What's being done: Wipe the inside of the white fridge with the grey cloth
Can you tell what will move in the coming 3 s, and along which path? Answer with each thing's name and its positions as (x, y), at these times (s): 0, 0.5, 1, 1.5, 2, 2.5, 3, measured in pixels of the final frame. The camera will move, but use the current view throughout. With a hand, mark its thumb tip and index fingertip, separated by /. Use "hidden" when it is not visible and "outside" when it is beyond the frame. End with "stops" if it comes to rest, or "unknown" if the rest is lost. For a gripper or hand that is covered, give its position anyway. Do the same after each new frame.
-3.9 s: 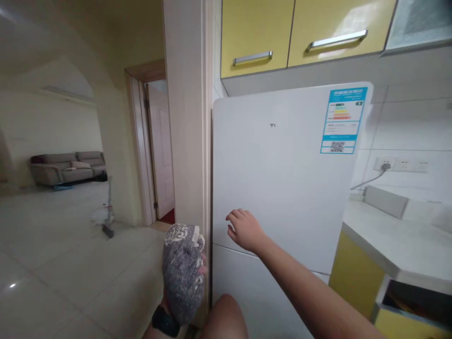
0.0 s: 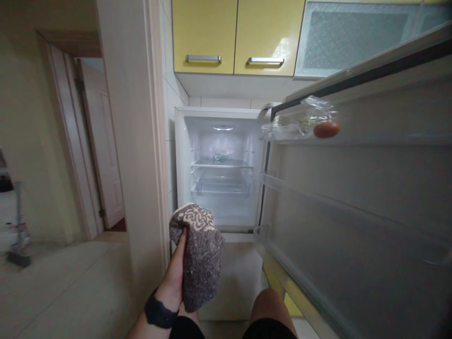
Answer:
grey patterned cloth: (200, 254) (208, 244) (230, 216) (229, 173) (233, 151) (234, 161) (232, 158)
left hand: (192, 230)/(208, 234) (206, 228)/(219, 237) (216, 202)/(222, 201) (222, 171)/(223, 169) (208, 170)/(208, 167) (206, 144)/(204, 142) (203, 173)/(201, 169)

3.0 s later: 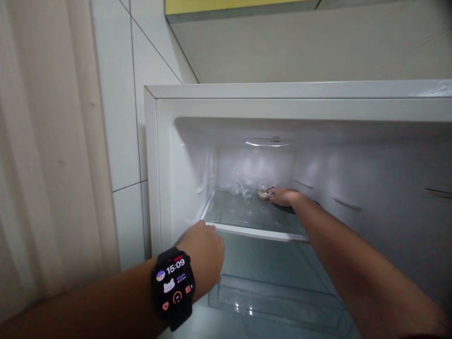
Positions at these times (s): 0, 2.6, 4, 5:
grey patterned cloth: (274, 198) (226, 205) (304, 227) (299, 225)
left hand: (220, 279)/(217, 250) (223, 285)/(217, 272) (199, 164)/(198, 156) (180, 146)/(147, 96)
right hand: (269, 201)/(267, 198) (220, 204)/(219, 196) (288, 218)/(293, 219) (287, 217)/(288, 218)

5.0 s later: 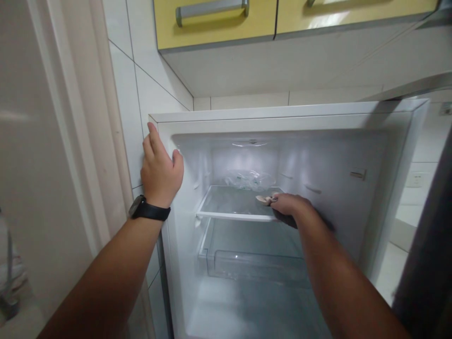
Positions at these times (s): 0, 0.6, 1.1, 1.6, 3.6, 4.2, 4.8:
grey patterned cloth: (278, 208) (215, 200) (215, 206) (216, 212) (276, 205) (223, 208) (223, 192)
left hand: (177, 154)/(152, 123) (176, 157)/(153, 122) (178, 157)/(155, 123) (177, 159)/(153, 126) stops
right hand: (269, 203)/(271, 204) (208, 201)/(207, 192) unknown

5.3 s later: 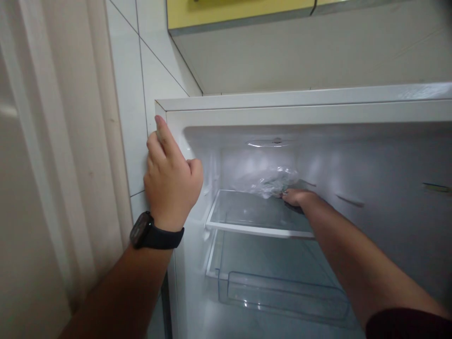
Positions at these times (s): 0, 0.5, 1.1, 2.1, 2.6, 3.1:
grey patterned cloth: (238, 200) (241, 201) (224, 211) hidden hidden (296, 217)
clear plastic bag with green print: (252, 184) (243, 182) (253, 190) stops

